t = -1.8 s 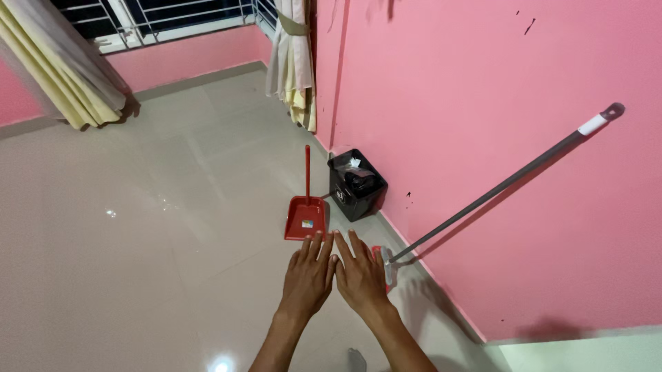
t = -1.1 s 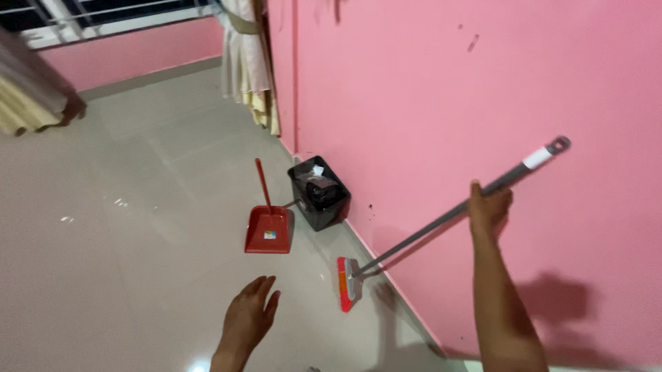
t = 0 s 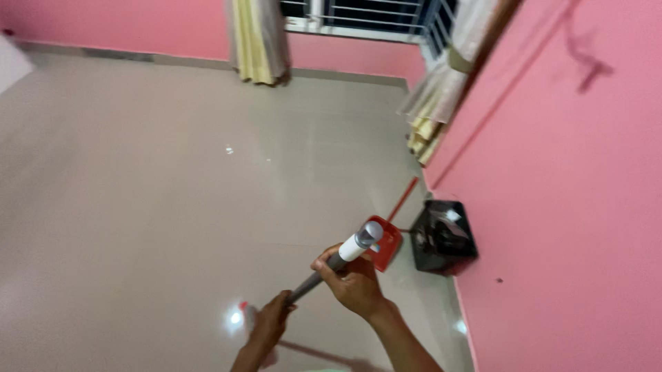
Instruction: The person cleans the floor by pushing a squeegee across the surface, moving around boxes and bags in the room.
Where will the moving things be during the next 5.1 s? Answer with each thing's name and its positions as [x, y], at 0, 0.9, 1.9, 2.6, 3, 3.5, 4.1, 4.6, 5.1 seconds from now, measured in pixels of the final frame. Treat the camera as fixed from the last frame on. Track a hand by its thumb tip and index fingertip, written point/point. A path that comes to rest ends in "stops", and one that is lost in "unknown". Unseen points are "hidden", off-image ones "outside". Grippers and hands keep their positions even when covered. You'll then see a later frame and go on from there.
red-headed squeegee broom with long gray handle: [301, 290] [194, 292] [73, 254] outside outside outside outside outside outside
left hand: [294, 309]/[296, 297] [233, 309]/[230, 305] [140, 290]/[136, 292] [89, 260]/[90, 265] [105, 231]/[104, 237] [68, 233]/[72, 237] [103, 179]/[99, 184] [17, 169]/[10, 177] outside
right hand: [315, 264]/[320, 263] [229, 265]/[233, 267] [105, 227]/[117, 234] [26, 200]/[30, 210] [28, 167]/[42, 178] outside outside outside outside

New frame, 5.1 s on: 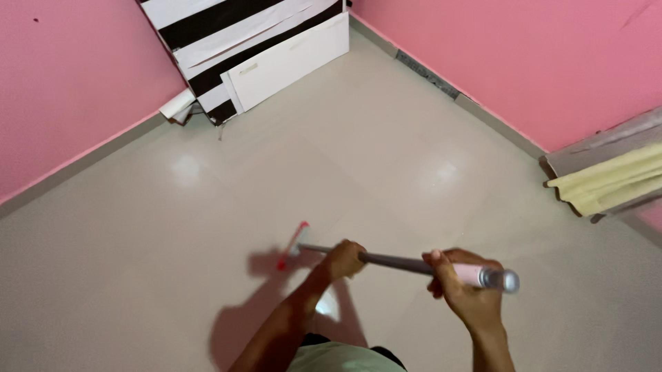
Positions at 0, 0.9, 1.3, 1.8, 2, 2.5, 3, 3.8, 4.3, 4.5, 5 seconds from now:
red-headed squeegee broom with long gray handle: [374, 258] [333, 215] [355, 198] [337, 187] [340, 186] [332, 193] [285, 198] [361, 183] [381, 208] [383, 206] [267, 194]
left hand: [363, 260]/[360, 266] [325, 218]/[323, 219] [343, 208]/[341, 208] [332, 191]/[335, 189] [339, 194]/[340, 192] [327, 203]/[323, 202] [281, 208]/[287, 205] [354, 193]/[357, 189] [374, 221]/[373, 218] [373, 219]/[371, 218] [269, 203]/[265, 202]
right hand: [431, 250]/[424, 258] [375, 187]/[372, 194] [401, 166]/[398, 174] [368, 192]/[364, 189] [376, 192]/[372, 190] [382, 178]/[375, 178] [323, 178]/[319, 176] [392, 194]/[390, 191] [413, 208]/[410, 209] [423, 203]/[417, 204] [298, 178]/[303, 176]

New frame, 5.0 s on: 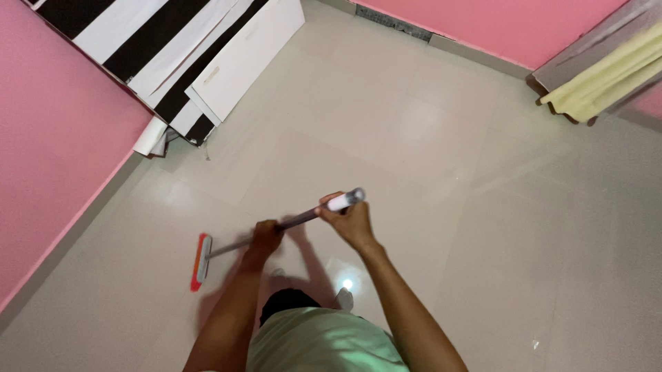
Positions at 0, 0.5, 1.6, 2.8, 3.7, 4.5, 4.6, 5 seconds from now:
red-headed squeegee broom with long gray handle: [283, 225] [360, 204] [390, 201] [343, 199] [290, 217] [336, 184] [335, 186] [371, 198]
left hand: [284, 226]/[279, 226] [352, 211]/[354, 207] [378, 210]/[376, 208] [341, 204]/[333, 202] [290, 218]/[285, 221] [332, 190]/[328, 191] [332, 192]/[327, 192] [362, 203]/[359, 204]
right hand: [319, 209]/[323, 205] [399, 192]/[407, 187] [443, 183]/[454, 182] [358, 186]/[354, 196] [310, 207]/[307, 210] [361, 169]/[355, 174] [358, 173]/[353, 179] [395, 182]/[391, 189]

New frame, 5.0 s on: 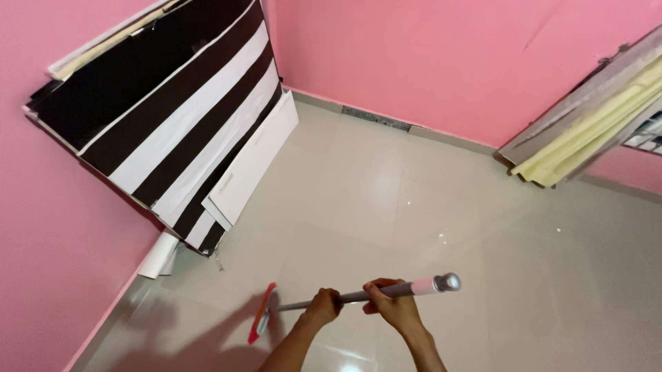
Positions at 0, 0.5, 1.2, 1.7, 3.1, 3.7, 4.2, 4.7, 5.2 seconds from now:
red-headed squeegee broom with long gray handle: [349, 298] [275, 304] [238, 325] [216, 329] [211, 331] [202, 346] outside outside outside
left hand: [342, 301]/[339, 302] [273, 309]/[270, 309] [241, 329]/[237, 330] [215, 328]/[217, 325] [224, 328]/[222, 329] [223, 337]/[217, 338] outside outside/[177, 371] outside
right hand: [367, 283]/[365, 290] [294, 288]/[291, 292] [244, 308]/[248, 313] [219, 316]/[216, 321] [201, 331]/[209, 331] [188, 356]/[192, 359] outside outside outside

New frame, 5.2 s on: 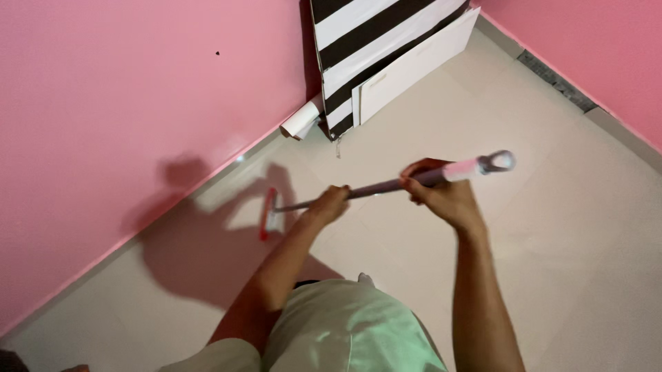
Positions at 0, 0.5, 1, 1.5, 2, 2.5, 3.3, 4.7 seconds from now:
red-headed squeegee broom with long gray handle: [360, 192] [339, 195] [318, 198] [334, 185] [326, 179] [389, 174] [273, 191] [406, 174]
left hand: [346, 202]/[347, 198] [331, 198]/[329, 199] [306, 206]/[308, 203] [324, 195]/[327, 191] [312, 186]/[315, 186] [375, 181]/[378, 179] [273, 202]/[270, 201] [386, 178]/[389, 181]
right hand: [401, 179]/[404, 178] [373, 184]/[372, 183] [355, 183]/[351, 182] [365, 166]/[367, 165] [356, 163]/[358, 166] [428, 159]/[428, 161] [290, 169]/[292, 167] [454, 172]/[451, 173]

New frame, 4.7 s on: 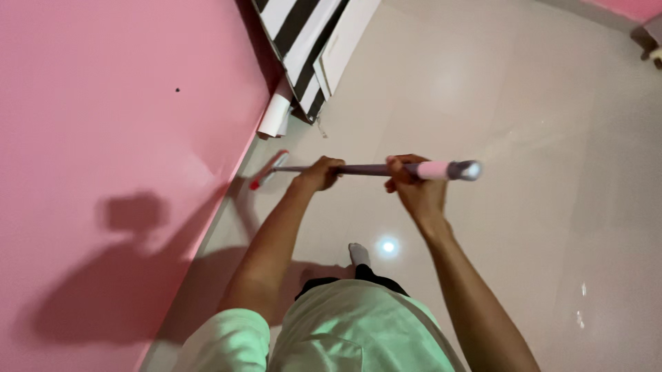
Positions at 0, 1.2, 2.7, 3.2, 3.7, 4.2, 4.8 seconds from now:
red-headed squeegee broom with long gray handle: [352, 169] [410, 175] [459, 158] [496, 193] [490, 173] [515, 192] [481, 189]
left hand: [338, 174]/[342, 175] [386, 183]/[391, 182] [437, 172]/[421, 174] [470, 205]/[453, 202] [459, 186]/[447, 187] [483, 199]/[473, 198] [450, 192]/[448, 189]
right hand: [392, 162]/[390, 162] [455, 165]/[451, 166] [517, 142]/[517, 145] [555, 184]/[554, 184] [563, 160]/[561, 161] [587, 186]/[586, 187] [559, 185]/[553, 190]

